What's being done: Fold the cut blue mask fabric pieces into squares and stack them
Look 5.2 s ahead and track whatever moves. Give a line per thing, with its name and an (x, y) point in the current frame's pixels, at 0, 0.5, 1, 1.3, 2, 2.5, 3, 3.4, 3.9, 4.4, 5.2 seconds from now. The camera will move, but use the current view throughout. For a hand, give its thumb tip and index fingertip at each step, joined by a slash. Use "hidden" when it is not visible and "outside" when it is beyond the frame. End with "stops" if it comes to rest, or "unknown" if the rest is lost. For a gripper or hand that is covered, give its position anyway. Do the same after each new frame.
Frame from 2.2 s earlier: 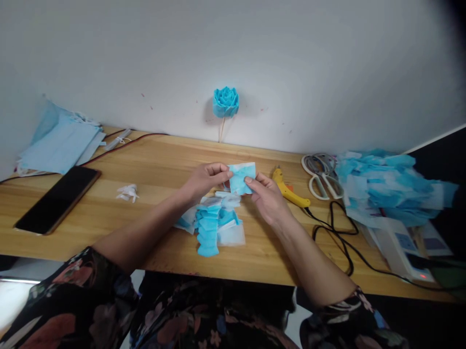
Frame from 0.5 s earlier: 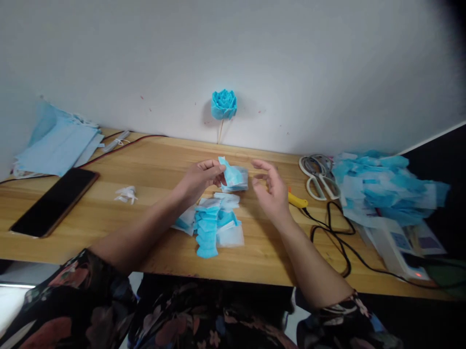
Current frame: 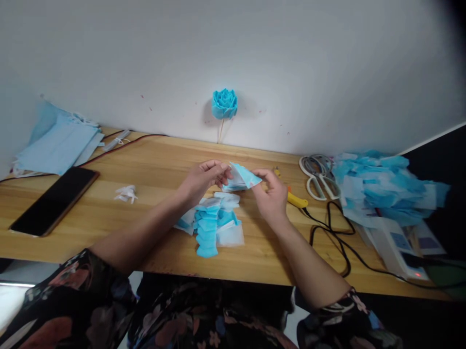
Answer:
blue and white mask fabric piece: (245, 176) (244, 173) (243, 180) (247, 176) (230, 174) (229, 176) (234, 172) stops
blue and white mask fabric piece: (227, 199) (227, 199) (227, 199) (227, 199) (227, 199) (227, 199) (227, 199) (227, 199) (227, 199) (238, 195) (254, 178)
left hand: (231, 165)/(228, 174) (239, 180)/(234, 175) (233, 185)/(227, 187) (232, 176)/(234, 168) (214, 161)/(217, 158) (217, 164)/(219, 158) (224, 175)/(234, 171) (224, 173)/(232, 168) (225, 176)/(233, 177) (240, 201)/(248, 173) (241, 200)/(246, 176)
right hand: (249, 179)/(247, 177) (247, 175)/(247, 175) (245, 178)/(246, 165) (258, 173)/(256, 174) (235, 166)/(242, 168) (235, 173)/(234, 161) (239, 174)/(235, 160) (246, 172)/(240, 165) (233, 195)/(232, 197) (244, 186)/(245, 190) (263, 168)/(264, 172)

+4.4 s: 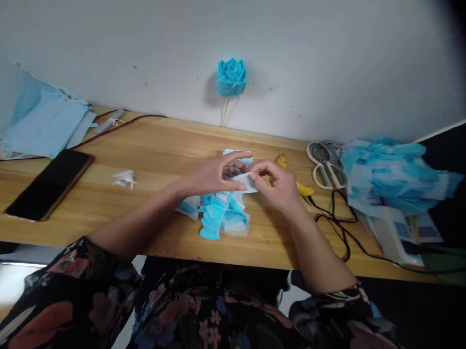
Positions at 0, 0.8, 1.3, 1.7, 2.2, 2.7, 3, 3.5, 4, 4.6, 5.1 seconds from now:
blue and white mask fabric piece: (244, 182) (261, 164) (248, 160) (243, 163) (247, 168) (248, 169) (248, 169) (249, 174) (253, 166) (257, 165) (248, 168)
left hand: (245, 188)/(255, 158) (247, 187)/(253, 162) (250, 175)/(247, 180) (241, 169)/(242, 176) (241, 176)/(238, 186) (241, 173)/(239, 182) (241, 169)/(234, 181) (240, 170)/(227, 183) (248, 182)/(238, 188) (242, 177)/(234, 186) (246, 162)/(243, 165)
right hand: (250, 173)/(251, 177) (272, 154)/(272, 158) (263, 164)/(265, 155) (259, 173)/(254, 161) (253, 169)/(252, 162) (260, 163)/(256, 174) (264, 161)/(252, 172) (249, 170)/(250, 150) (256, 164)/(255, 149) (260, 162)/(262, 146) (260, 173)/(245, 175)

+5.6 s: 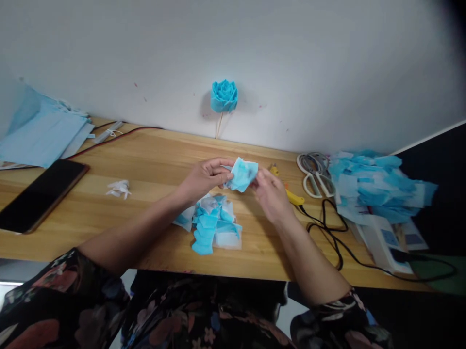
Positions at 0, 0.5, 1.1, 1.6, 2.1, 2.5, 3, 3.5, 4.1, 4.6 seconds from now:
blue and white mask fabric piece: (242, 174) (238, 183) (238, 180) (240, 178) (240, 174) (241, 176) (240, 176) (242, 179) (248, 174) (234, 174)
left hand: (237, 178)/(238, 169) (236, 174)/(229, 179) (233, 170)/(227, 179) (239, 177)/(227, 182) (237, 172)/(230, 175) (236, 176)/(232, 174) (235, 171)/(231, 176) (234, 173)/(232, 177) (233, 165)/(236, 179) (232, 173)/(231, 162)
right hand: (256, 170)/(245, 168) (247, 176)/(249, 191) (251, 173)/(246, 186) (257, 169)/(248, 185) (244, 176)/(245, 183) (245, 176)/(245, 183) (256, 170)/(248, 181) (252, 171)/(249, 178) (254, 171)/(250, 176) (248, 180)/(242, 173)

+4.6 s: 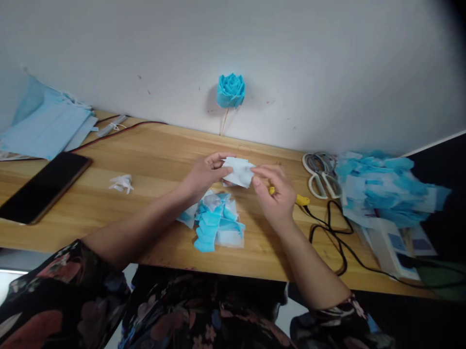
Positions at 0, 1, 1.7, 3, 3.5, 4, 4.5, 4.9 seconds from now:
blue and white mask fabric piece: (239, 172) (247, 161) (235, 163) (230, 162) (233, 161) (234, 166) stops
left hand: (237, 170)/(236, 159) (219, 151)/(219, 145) (221, 156)/(227, 148) (219, 158)/(216, 139) (221, 156)/(230, 142) (214, 140)/(218, 130) (236, 164)/(236, 160) (230, 159)/(230, 165)
right hand: (253, 178)/(248, 171) (253, 159)/(256, 152) (245, 165)/(245, 154) (238, 159)/(238, 149) (244, 158)/(247, 140) (246, 162)/(246, 166) (248, 163)/(241, 162) (243, 163)/(236, 161)

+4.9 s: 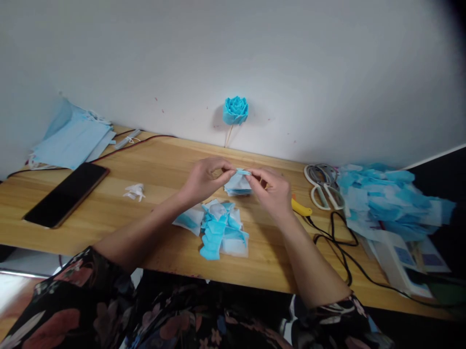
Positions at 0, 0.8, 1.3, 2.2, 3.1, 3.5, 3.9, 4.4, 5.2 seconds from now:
blue and white mask fabric piece: (239, 179) (243, 205) (236, 187) (239, 185) (247, 181) (252, 172) (239, 178) stops
left hand: (235, 171)/(235, 176) (226, 160)/(223, 165) (236, 174)/(232, 178) (238, 181)/(235, 179) (241, 179)/(236, 159) (233, 170)/(226, 146) (224, 169)/(219, 152) (220, 164)/(216, 156) (221, 162)/(224, 157)
right hand: (247, 175)/(240, 173) (260, 192)/(257, 194) (245, 178)/(245, 182) (249, 174)/(246, 172) (250, 174)/(253, 150) (255, 168)/(260, 149) (246, 175)/(253, 155) (263, 165)/(264, 150) (227, 208)/(220, 205)

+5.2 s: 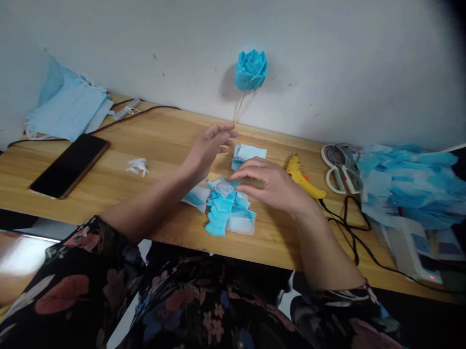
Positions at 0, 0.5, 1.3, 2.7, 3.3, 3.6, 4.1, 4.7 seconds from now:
blue and white mask fabric piece: (225, 188) (236, 168) (248, 153) (247, 152) (255, 145) (245, 138) (268, 134) (254, 151)
left hand: (230, 136)/(234, 130) (248, 138)/(252, 151) (251, 149)/(242, 150) (242, 134)/(235, 142) (247, 151)/(254, 144) (240, 133)/(239, 139) (238, 137)/(240, 128) (236, 147)/(236, 138)
right hand: (236, 185)/(228, 182) (244, 163)/(241, 167) (254, 150)/(254, 159) (256, 149)/(257, 159) (267, 141)/(262, 155) (270, 139)/(272, 128) (282, 133)/(281, 141) (264, 147)/(264, 140)

